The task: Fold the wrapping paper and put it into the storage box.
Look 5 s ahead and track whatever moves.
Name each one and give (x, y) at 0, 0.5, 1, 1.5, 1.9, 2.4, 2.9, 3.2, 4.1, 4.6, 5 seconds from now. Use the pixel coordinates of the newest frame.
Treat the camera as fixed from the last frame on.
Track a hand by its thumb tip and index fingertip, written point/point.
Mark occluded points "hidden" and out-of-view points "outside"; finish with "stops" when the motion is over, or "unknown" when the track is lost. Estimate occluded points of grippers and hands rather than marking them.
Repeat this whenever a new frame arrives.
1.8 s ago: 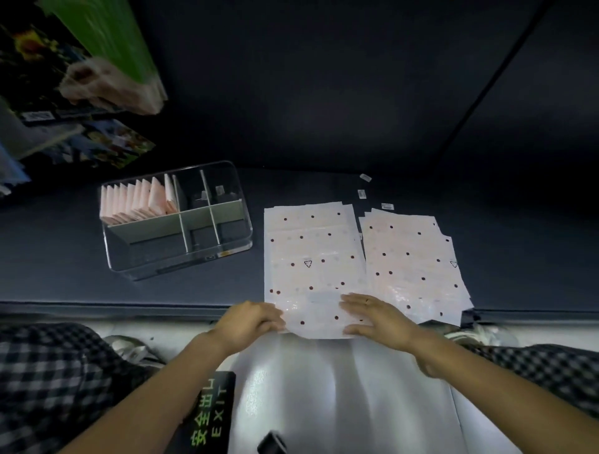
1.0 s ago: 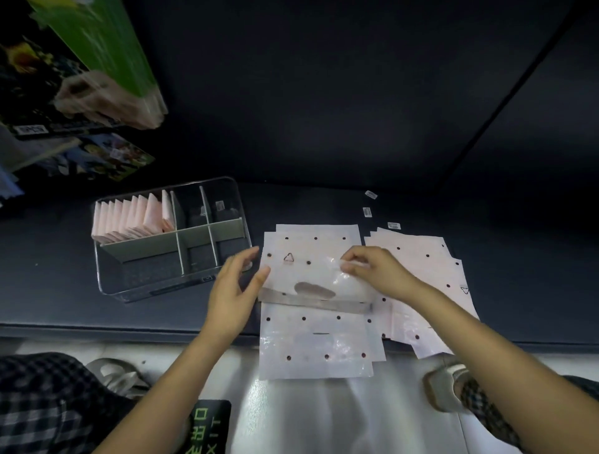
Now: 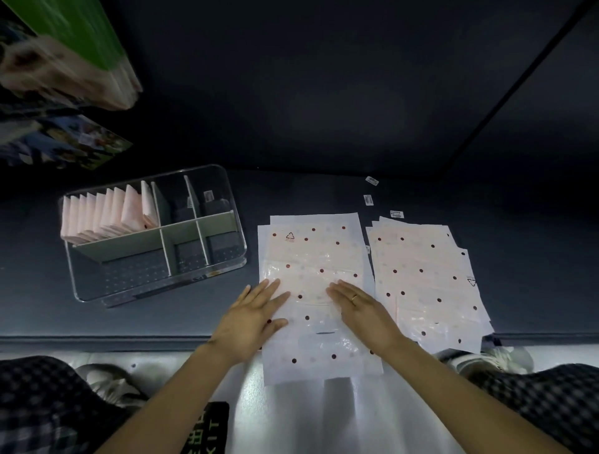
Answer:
pink polka-dot wrapping bag: (314, 271) (313, 271) (312, 271) (314, 279) (312, 302) (308, 297) (314, 286) (325, 294) (326, 312) (320, 336) (309, 343)
left hand: (285, 317)/(288, 286) (279, 329)/(279, 299) (277, 326)/(275, 299) (277, 325)/(273, 283) (268, 311)/(255, 280) (299, 341)/(295, 301) (279, 306)/(278, 300) (307, 290)/(322, 292) (290, 310)/(298, 306) (288, 291)/(307, 303) (299, 302)/(308, 316)
right hand: (351, 327)/(335, 299) (338, 310)/(335, 302) (330, 302)/(330, 293) (335, 301)/(331, 307) (332, 283)/(332, 283) (307, 296)/(308, 270) (307, 279)/(311, 274) (320, 279)/(317, 271) (338, 307)/(329, 303) (351, 309)/(332, 322) (319, 316)/(312, 327)

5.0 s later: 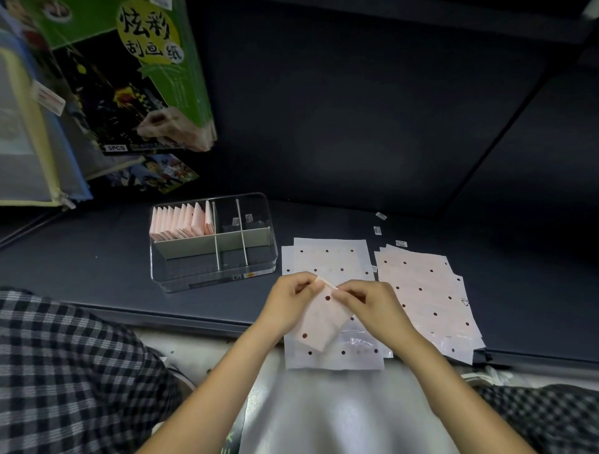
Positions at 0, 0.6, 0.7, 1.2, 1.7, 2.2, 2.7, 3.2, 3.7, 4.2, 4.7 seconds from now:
pink polka-dot wrapping bag: (324, 316) (322, 270) (306, 262) (241, 207) (211, 212) (207, 218) stops
pink polka-dot wrapping bag: (332, 270) (332, 270) (332, 270) (332, 270) (332, 270) (332, 270) (332, 270) (331, 292) (341, 275) (328, 257) (328, 258)
left hand: (319, 282)/(325, 293) (301, 280)/(303, 272) (285, 269)/(289, 262) (209, 225)/(210, 221) (200, 233)/(196, 221) (202, 237)/(202, 228) (300, 329)/(303, 314) (298, 340)/(305, 320) (295, 268)/(298, 279) (318, 299)/(316, 281) (310, 319)/(310, 291)
right hand: (333, 291)/(327, 298) (342, 251)/(340, 258) (326, 248)/(323, 253) (254, 204)/(255, 209) (215, 206)/(216, 207) (199, 212)/(213, 227) (319, 296)/(324, 292) (362, 345)/(367, 346) (360, 296)/(360, 299) (355, 233)/(359, 245) (350, 301)/(343, 296)

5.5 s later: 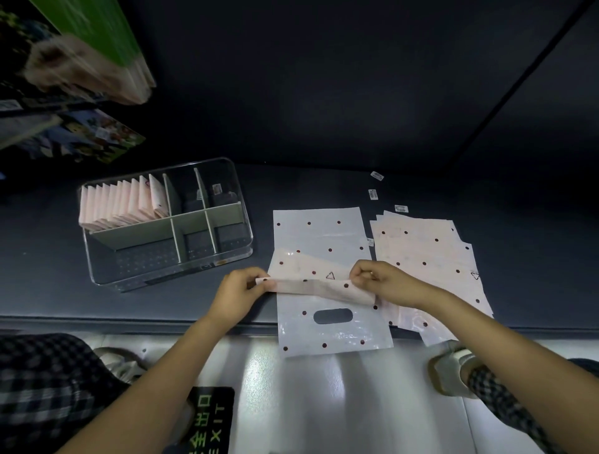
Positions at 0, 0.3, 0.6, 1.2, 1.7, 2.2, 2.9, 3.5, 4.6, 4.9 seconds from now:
pink polka-dot wrapping bag: (321, 280) (314, 289) (310, 286) (308, 287) (304, 294) (299, 302) (315, 290) (322, 300) (283, 275) (252, 210)
left hand: (274, 283)/(274, 286) (273, 269)/(268, 275) (284, 271)/(280, 245) (292, 319)/(291, 280) (271, 305)/(275, 313) (294, 304)/(298, 299) (292, 286)/(296, 288) (272, 256)/(292, 256) (263, 261)/(259, 263) (202, 213)/(193, 184)
right hand: (351, 280)/(353, 286) (342, 268)/(343, 275) (322, 278)/(319, 261) (327, 306)/(337, 269) (303, 274)/(304, 273) (298, 273)/(299, 276) (318, 284)/(312, 288) (343, 275)/(323, 280) (290, 273)/(282, 267) (257, 209)/(252, 203)

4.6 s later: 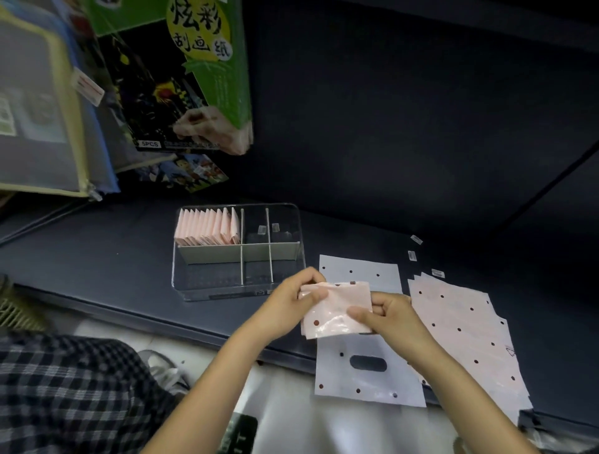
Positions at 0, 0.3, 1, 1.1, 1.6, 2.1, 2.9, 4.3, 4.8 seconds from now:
pink polka-dot wrapping bag: (337, 309) (314, 249) (245, 220) (240, 220) (235, 223) stops
pink polka-dot wrapping bag: (365, 339) (365, 339) (365, 339) (365, 339) (365, 339) (365, 339) (377, 332) (355, 313) (353, 312)
left hand: (327, 292)/(326, 293) (278, 246)/(275, 221) (224, 241)/(224, 228) (229, 243)/(232, 231) (222, 244)/(227, 236) (277, 273)/(284, 269) (328, 394)/(329, 364) (307, 370)/(311, 328) (316, 355)/(316, 329)
right hand: (347, 307)/(343, 300) (324, 249)/(321, 244) (253, 211)/(248, 219) (246, 212)/(246, 220) (228, 215)/(240, 236) (302, 265)/(308, 276) (393, 376)/(389, 379) (399, 373)/(404, 364) (360, 349)/(360, 348)

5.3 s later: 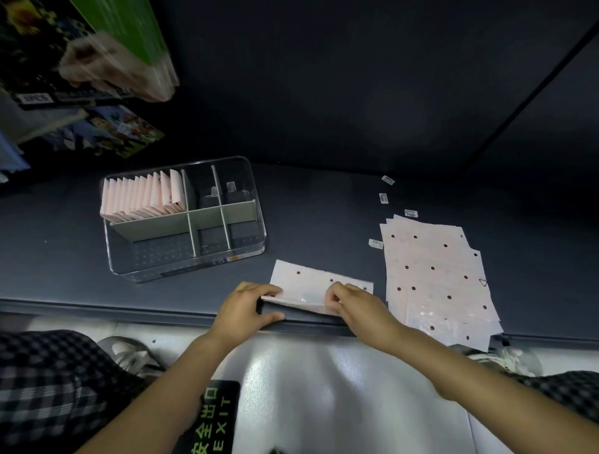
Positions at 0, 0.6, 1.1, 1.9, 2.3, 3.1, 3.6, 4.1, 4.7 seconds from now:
pink polka-dot wrapping bag: (317, 290) (315, 298) (315, 317) (318, 273) (307, 271) (265, 222) (246, 188) (210, 183) (194, 187)
left hand: (283, 313)/(281, 285) (306, 345)/(308, 319) (290, 318)/(283, 331) (293, 274)/(300, 271) (271, 226)/(287, 232) (243, 222)/(243, 220) (187, 202)/(187, 196) (159, 211)/(163, 202) (174, 218)/(175, 207)
right hand: (342, 303)/(337, 306) (318, 292)/(321, 271) (320, 312)/(329, 313) (334, 276)/(335, 274) (332, 245)/(322, 245) (263, 205)/(264, 217) (228, 183)/(227, 179) (199, 178)/(205, 172) (169, 173)/(190, 195)

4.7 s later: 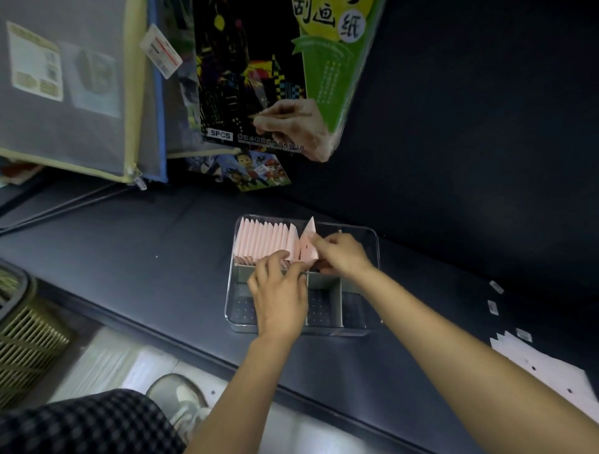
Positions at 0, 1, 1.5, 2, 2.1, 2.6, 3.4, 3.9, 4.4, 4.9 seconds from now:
small pink polka-dot wrapping bag: (561, 439) (561, 439) (561, 439) (561, 439) (561, 439) (561, 439) outside (478, 405) (462, 423) (458, 408)
left hand: (299, 278)/(302, 265) (283, 277)/(285, 264) (275, 279)/(279, 274) (276, 272)/(274, 268) (280, 275)/(277, 266) (297, 291)/(292, 284) (416, 367)/(378, 337) (468, 447)/(451, 409) outside (421, 377)/(421, 379)
right hand: (308, 231)/(315, 255) (297, 274)/(299, 256) (279, 282)/(298, 272) (281, 283)/(299, 276) (293, 258)/(296, 255) (322, 258)/(327, 266) outside (496, 422)/(490, 423) outside/(483, 452) (494, 407)/(516, 423)

